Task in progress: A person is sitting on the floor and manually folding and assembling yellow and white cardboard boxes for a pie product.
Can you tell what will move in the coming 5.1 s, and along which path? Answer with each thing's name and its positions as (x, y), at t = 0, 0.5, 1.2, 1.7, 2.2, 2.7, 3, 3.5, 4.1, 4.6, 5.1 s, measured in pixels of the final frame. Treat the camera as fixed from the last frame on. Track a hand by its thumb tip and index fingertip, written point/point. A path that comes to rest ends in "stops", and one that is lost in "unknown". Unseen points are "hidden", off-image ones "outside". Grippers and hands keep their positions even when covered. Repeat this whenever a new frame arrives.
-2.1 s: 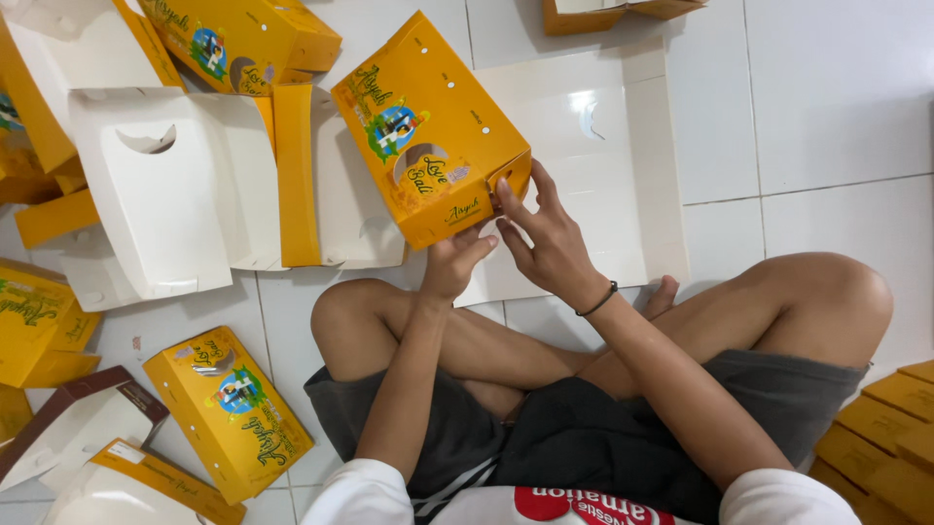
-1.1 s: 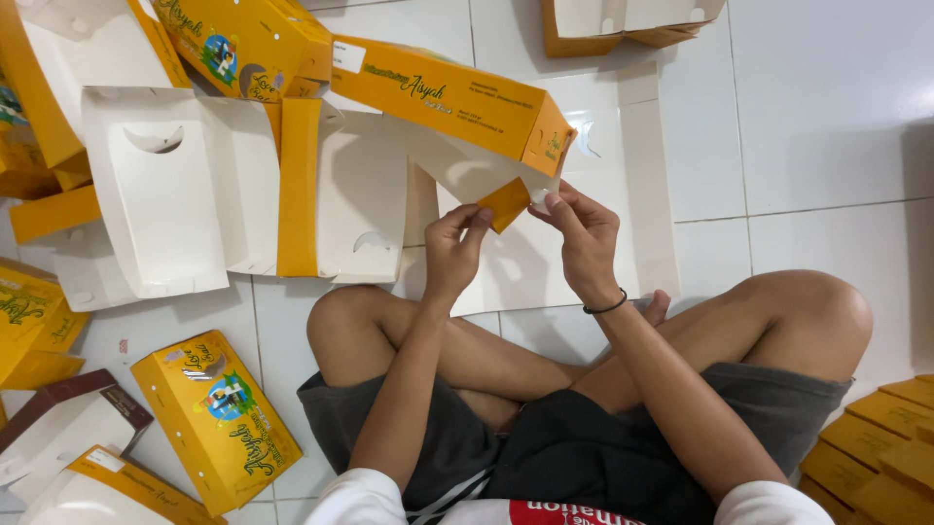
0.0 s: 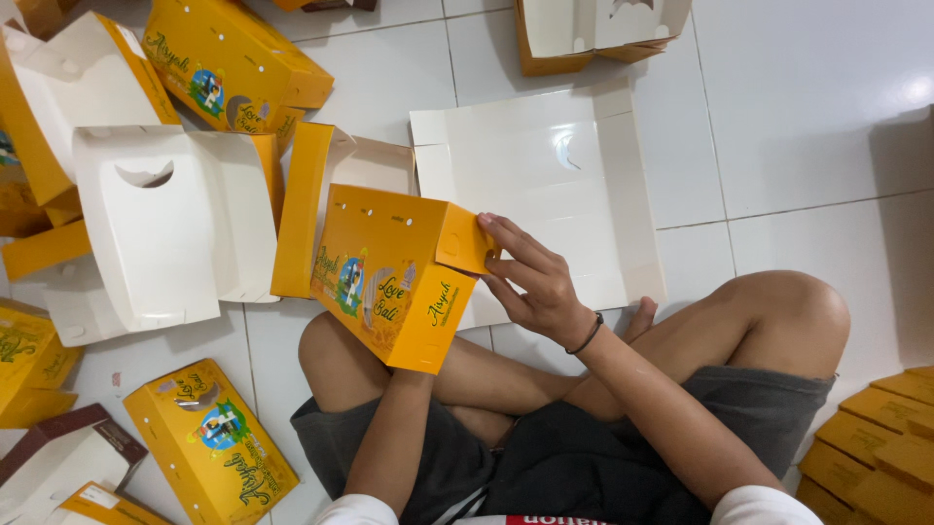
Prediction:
yellow and white cardboard pie box: (397, 273) (406, 260) (361, 267) (470, 246) (514, 290) (490, 227) (476, 248) (522, 214) outside (594, 2) (603, 1)
left hand: (453, 271)/(449, 258) (474, 248)/(463, 227) (447, 280)/(449, 280) (461, 302)/(475, 278) (501, 241)/(467, 248) (475, 246)/(484, 248) (456, 259)/(472, 245) (456, 246)/(429, 212) (463, 255)/(459, 222) (475, 267)/(470, 236) (481, 270)/(478, 241)
right hand: (479, 279)/(478, 277) (494, 276)/(489, 263) (480, 266)/(510, 216) (527, 315)/(551, 206) (602, 249)/(547, 232) (548, 266)/(523, 224) (523, 286)/(498, 231) (598, 232)/(594, 211) (552, 75)/(535, 8) (562, 68)/(544, 71) (507, 132)/(502, 102)

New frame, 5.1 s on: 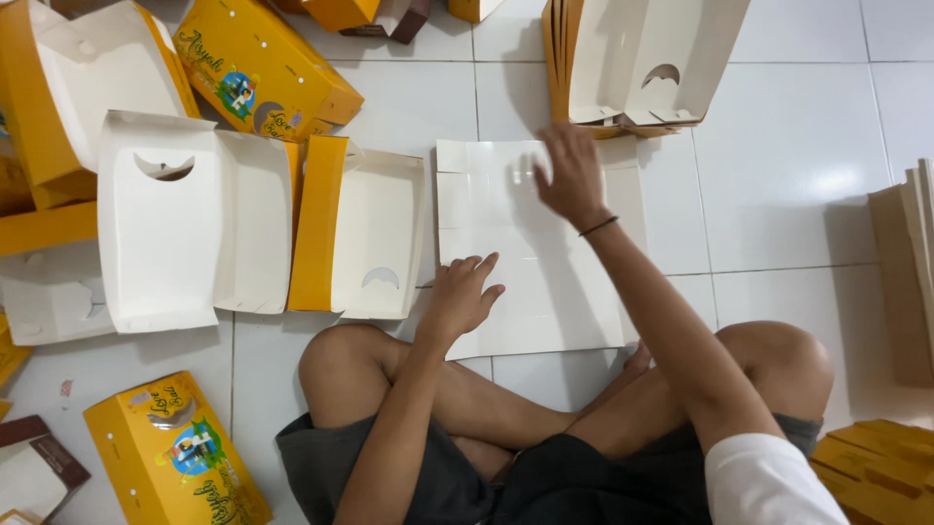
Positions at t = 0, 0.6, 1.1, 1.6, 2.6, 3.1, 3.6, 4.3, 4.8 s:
yellow and white cardboard pie box: (649, 61) (649, 61) (641, 76) (645, 73) (630, 63) (636, 78) (652, 101) stops
yellow and white cardboard pie box: (537, 248) (537, 248) (537, 248) (537, 248) (537, 248) (537, 248) (537, 248) (550, 257) (602, 172)
left hand: (502, 295)/(497, 266) (502, 300)/(497, 271) (505, 299)/(501, 272) (507, 298)/(504, 270) (507, 299)/(504, 272) (509, 300)/(506, 273) (512, 298)/(509, 271) (476, 246)/(393, 212) (511, 275)/(513, 287)
right hand: (536, 167)/(538, 139) (569, 135)/(560, 118) (614, 87)/(657, 70) (606, 138)/(578, 115) (582, 96)/(572, 97) (596, 140)/(573, 128) (516, 217)/(506, 191) (568, 189)/(560, 204) (506, 339)/(505, 284)

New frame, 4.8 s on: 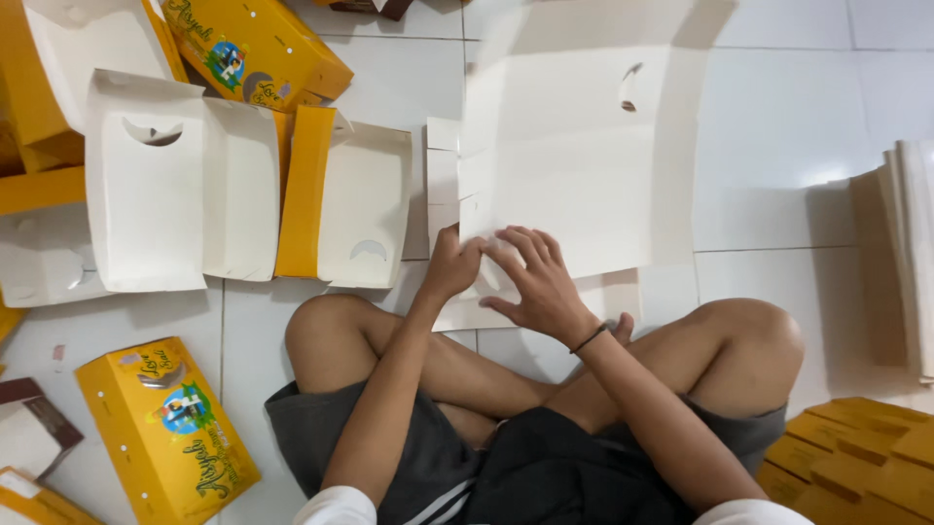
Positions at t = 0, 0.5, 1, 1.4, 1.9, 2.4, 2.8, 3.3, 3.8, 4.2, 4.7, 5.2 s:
yellow and white cardboard pie box: (581, 146) (554, 217) (561, 199) (564, 200) (565, 177) (571, 177) (567, 176) (523, 189) (584, 176) (584, 249) (583, 254) (595, 247)
left hand: (490, 246)/(492, 257) (448, 277)/(451, 259) (485, 264)/(500, 251) (490, 252)/(483, 267) (493, 254)/(497, 266) (492, 257)/(500, 261) (491, 258)/(500, 256) (476, 240)/(453, 240) (495, 257)/(497, 268) (473, 239)/(479, 250) (481, 242)/(475, 249) (491, 261)/(498, 247)
right hand: (484, 307)/(481, 251) (476, 302)/(464, 289) (520, 250)/(519, 258) (519, 251)/(519, 257) (497, 261)/(500, 245) (495, 260)/(501, 250) (488, 262)/(495, 249) (470, 282)/(459, 270) (538, 230)/(545, 200) (495, 258)/(499, 250) (506, 278)/(507, 278) (481, 275)/(483, 281)

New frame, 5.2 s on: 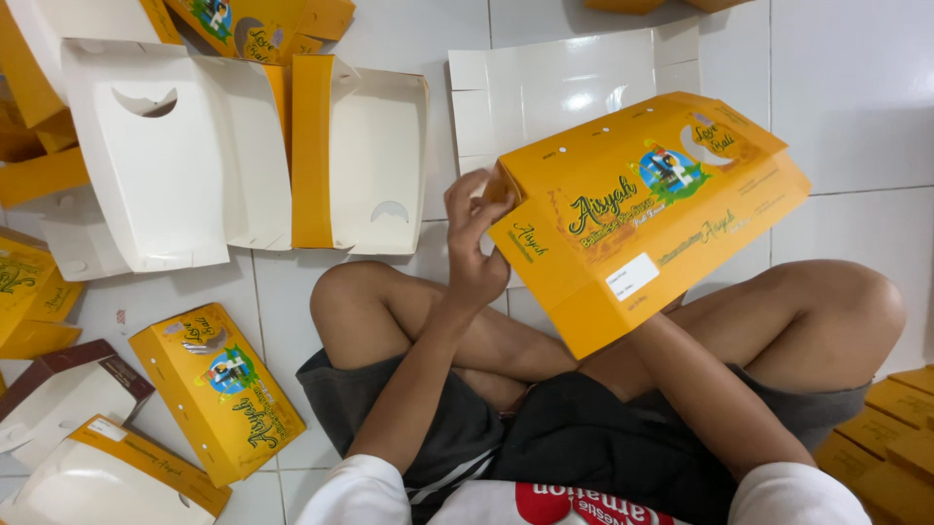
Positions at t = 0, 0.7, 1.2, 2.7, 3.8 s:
yellow and white cardboard pie box: (642, 204) (612, 161) (602, 187) (561, 161) (438, 178)
left hand: (515, 227)/(522, 212) (484, 204)/(474, 196) (498, 211)/(478, 233) (381, 184)/(379, 145) (508, 246)/(512, 228)
right hand: (508, 237)/(511, 242) (495, 221)/(514, 175) (508, 228)/(506, 222) (725, 131)/(732, 124) (501, 289)/(498, 241)

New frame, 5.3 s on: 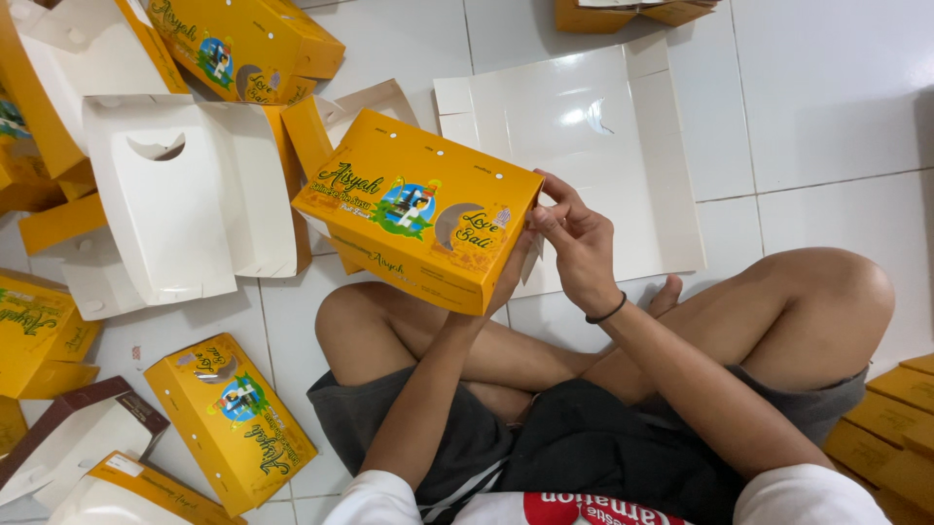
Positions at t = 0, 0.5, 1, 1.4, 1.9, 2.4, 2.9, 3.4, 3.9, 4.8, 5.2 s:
yellow and white cardboard pie box: (420, 209) (417, 195) (405, 201) (411, 226) (416, 227) (420, 223) (403, 195) (575, 229) (618, 238) (491, 233) (600, 53)
left hand: (547, 231)/(527, 211) (527, 275)/(507, 215) (539, 236)/(496, 200) (538, 238)/(504, 204) (479, 263)/(465, 240) (501, 241)/(494, 218) (466, 260)/(477, 246) (502, 246)/(456, 221) (509, 241)/(545, 212) (492, 227)/(515, 221) (510, 233)/(496, 188)
right hand: (535, 217)/(527, 221) (515, 238)/(519, 173) (525, 220)/(518, 224) (525, 230)/(520, 235) (522, 235)/(519, 238) (521, 238)/(520, 239) (483, 301)/(511, 232) (655, 209)/(634, 154) (679, 214)/(640, 96) (534, 236)/(513, 206) (661, 92)/(655, 108)

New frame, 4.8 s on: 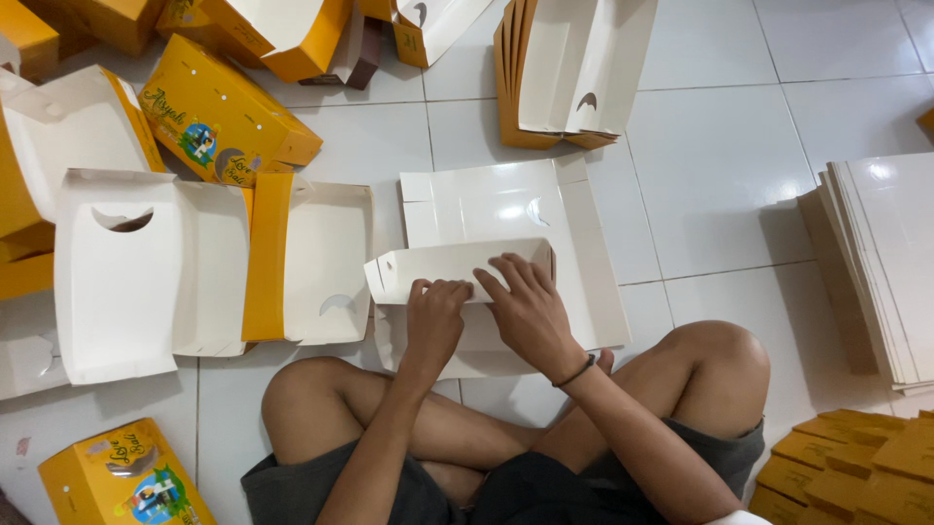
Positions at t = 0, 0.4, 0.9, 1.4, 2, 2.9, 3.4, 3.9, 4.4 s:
yellow and white cardboard pie box: (464, 299) (546, 167) (591, 48) (565, 100) (565, 100) (565, 100) hidden hidden hidden
yellow and white cardboard pie box: (504, 226) (504, 226) (504, 226) (504, 226) (498, 297) (553, 227) (543, 224) (533, 227) (531, 224)
left hand: (454, 303)/(474, 298) (475, 304)/(464, 265) (463, 301)/(468, 276) (479, 309)/(480, 287) (437, 286)/(380, 244) (460, 301)/(459, 298) (471, 292)/(470, 300) (486, 300)/(483, 307) (505, 324)/(507, 314)
right hand: (493, 309)/(475, 282) (589, 198)/(586, 209) (581, 45)/(623, 28) (472, 174)/(465, 150) (499, 203)/(510, 205) (485, 318)/(481, 318) (514, 279)/(511, 282) (485, 307)/(487, 296) (471, 308)/(475, 291)

